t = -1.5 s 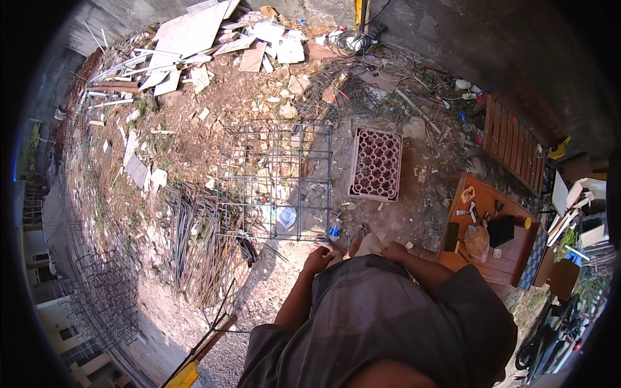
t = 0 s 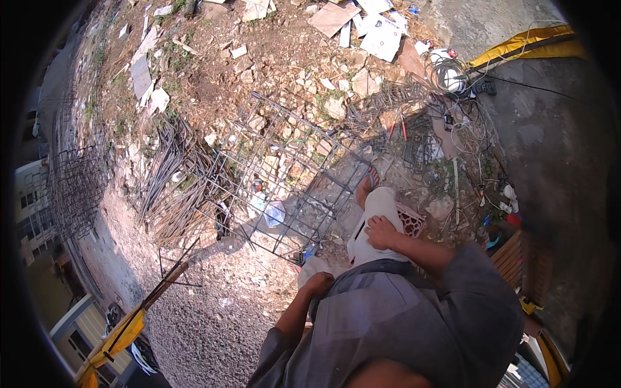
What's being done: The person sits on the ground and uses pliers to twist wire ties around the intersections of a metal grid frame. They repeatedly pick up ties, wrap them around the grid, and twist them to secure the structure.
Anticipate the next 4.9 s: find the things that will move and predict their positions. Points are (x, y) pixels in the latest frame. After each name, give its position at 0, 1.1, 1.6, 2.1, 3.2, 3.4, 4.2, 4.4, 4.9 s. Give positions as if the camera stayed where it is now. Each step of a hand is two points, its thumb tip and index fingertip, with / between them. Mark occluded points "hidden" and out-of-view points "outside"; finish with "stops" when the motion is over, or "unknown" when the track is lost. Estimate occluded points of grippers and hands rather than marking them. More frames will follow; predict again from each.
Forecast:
left hand: (333, 282)/(331, 281) (340, 216)/(333, 216) (324, 220)/(316, 223) (307, 228)/(300, 234) (309, 222)/(301, 233) (309, 220)/(301, 230) (305, 220)/(307, 221) (311, 214)/(307, 216) (315, 215)/(303, 224)
right hand: (370, 240)/(370, 231) (347, 187)/(348, 177) (344, 185)/(344, 173) (340, 190)/(341, 177) (340, 190)/(346, 179) (341, 190)/(347, 178) (337, 178)/(345, 167) (339, 174)/(347, 161) (336, 176)/(342, 160)

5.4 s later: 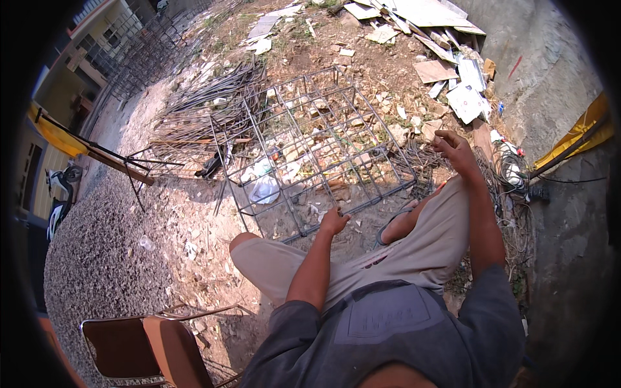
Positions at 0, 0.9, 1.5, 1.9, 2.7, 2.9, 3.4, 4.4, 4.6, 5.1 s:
rebar grid cage: (310, 155) (314, 155) (310, 158) (307, 157) (311, 154) (310, 153) (310, 153) (310, 153) (313, 148) (306, 142)
bunch of thin tie wires: hidden hidden (434, 177) (430, 152) (469, 157) (500, 148) (430, 118) (319, 116) (323, 113) (327, 118)
left hand: (350, 215)/(338, 208) (331, 224)/(320, 219) (330, 224)/(323, 227) (336, 228)/(327, 223) (341, 227)/(332, 219) (344, 218)/(330, 209) (428, 106)/(427, 103) (323, 113)/(322, 117) (328, 113)/(322, 113) (327, 119)/(328, 118)
right hand: (437, 138)/(435, 134) (422, 181)/(423, 180) (431, 183)/(432, 183) (432, 154)/(430, 163) (471, 153)/(466, 159) (506, 149)/(497, 147) (461, 148)/(452, 151) (404, 138)/(406, 142) (378, 114)/(381, 117) (348, 84)/(352, 79)

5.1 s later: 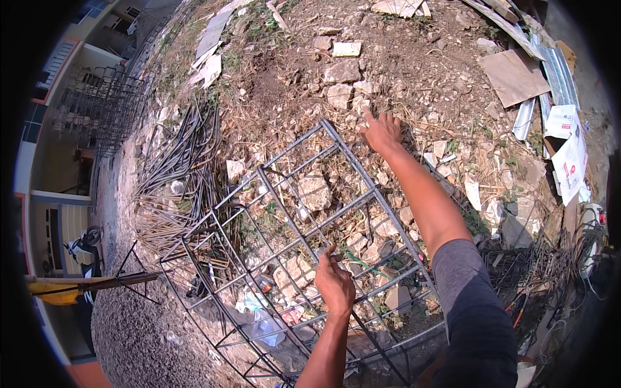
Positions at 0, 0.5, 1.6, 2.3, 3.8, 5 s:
rebar grid cage: (306, 262) (308, 264) (304, 261) (323, 301) outside outside
bunch of thin tie wires: (328, 252) (327, 256) (332, 255) (315, 252) (516, 379) outside
long dark tie wire: hidden (402, 70) (413, 98) hidden hidden hidden
left hand: (329, 260)/(332, 251) (334, 262)/(335, 252) (337, 262)/(339, 254) (322, 256)/(315, 241) (519, 380)/(519, 374) outside/(515, 387)
right hand: (362, 129)/(369, 112) (404, 80)/(404, 72) (406, 114)/(417, 88) unknown

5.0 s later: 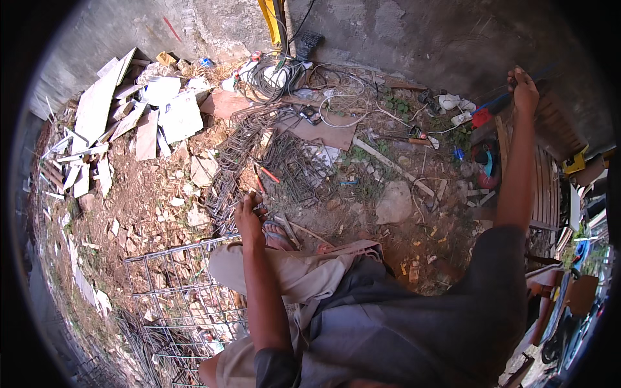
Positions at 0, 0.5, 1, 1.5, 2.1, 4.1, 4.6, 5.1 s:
bunch of thin tie wires: (252, 197) (251, 201) (252, 202) (250, 206) (249, 210) (252, 186) (261, 187) (266, 198)
long dark tie wire: (510, 85) (396, 135) (367, 196) (391, 189) (383, 180) hidden hidden hidden
left hand: (245, 197)/(252, 193) (246, 200)/(252, 197) (248, 201)/(256, 200) (248, 203)/(256, 203) (245, 208)/(255, 208) (254, 197)/(257, 179) (285, 201)/(263, 182) (276, 204)/(261, 189)
right hand: (516, 68)/(513, 68) (422, 129)/(420, 127) (364, 195)/(366, 195) (387, 196)/(398, 182) (378, 188)/(383, 180) (256, 189)/(258, 191) (263, 187)/(270, 191) (367, 151)/(371, 148)

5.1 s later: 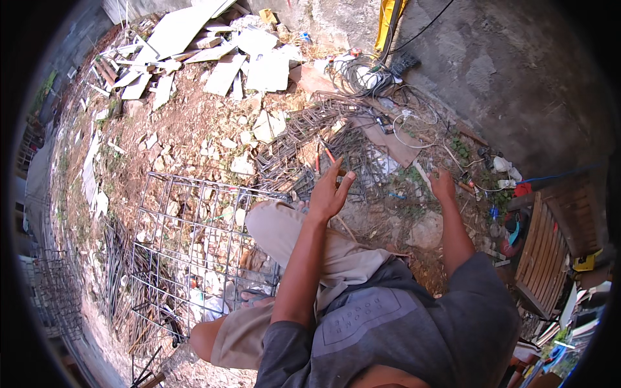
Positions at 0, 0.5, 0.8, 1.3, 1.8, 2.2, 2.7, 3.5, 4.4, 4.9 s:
bunch of thin tie wires: (343, 167) (312, 139) (217, 165) (217, 206) (233, 228) (241, 244) (247, 260) (257, 240) (251, 242) (196, 295)
bent rebar spacer: hidden hidden hidden hidden hidden hidden hidden (364, 169) (377, 156) (325, 143)
left hand: (353, 175)/(339, 158) (317, 151)/(308, 135) (226, 171)/(227, 159) (202, 214)/(203, 211) (231, 228)/(232, 227) (240, 242)/(243, 241) (245, 260)/(246, 257) (255, 241)/(258, 239) (247, 243)/(249, 239) (197, 301)/(195, 293)
right hand: (430, 172)/(434, 172) (333, 146)/(326, 131) (263, 175)/(244, 163) (239, 196)/(239, 196) (272, 173)/(272, 176) (282, 160)/(284, 155) (309, 119)/(308, 120) (340, 195)/(345, 189) (385, 141)/(386, 149) (349, 129)/(337, 137)

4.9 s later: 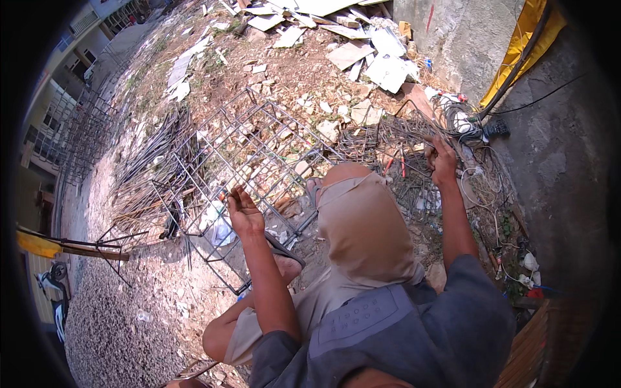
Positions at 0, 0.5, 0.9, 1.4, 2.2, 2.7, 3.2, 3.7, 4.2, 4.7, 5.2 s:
bunch of thin tie wires: (231, 193) (152, 259) (110, 217) (264, 228) (258, 226) (269, 229) (269, 227) (270, 228) (272, 226) stops
bent rebar spacer: (412, 141) (275, 130) (254, 192) (282, 216) (277, 218) (285, 227) stops
left hand: (228, 198)/(231, 190) (150, 262)/(150, 258) (116, 225)/(117, 220) (270, 225)/(273, 226) (264, 225)/(266, 227) (276, 228)/(274, 231) (274, 226)/(272, 229) (276, 226)/(274, 227) (278, 224)/(277, 226) stops
right hand: (437, 137)/(425, 139) (284, 95)/(282, 110) (274, 159)/(269, 168) (301, 199)/(295, 203) (291, 211)/(291, 210) (295, 228)/(298, 223) stops

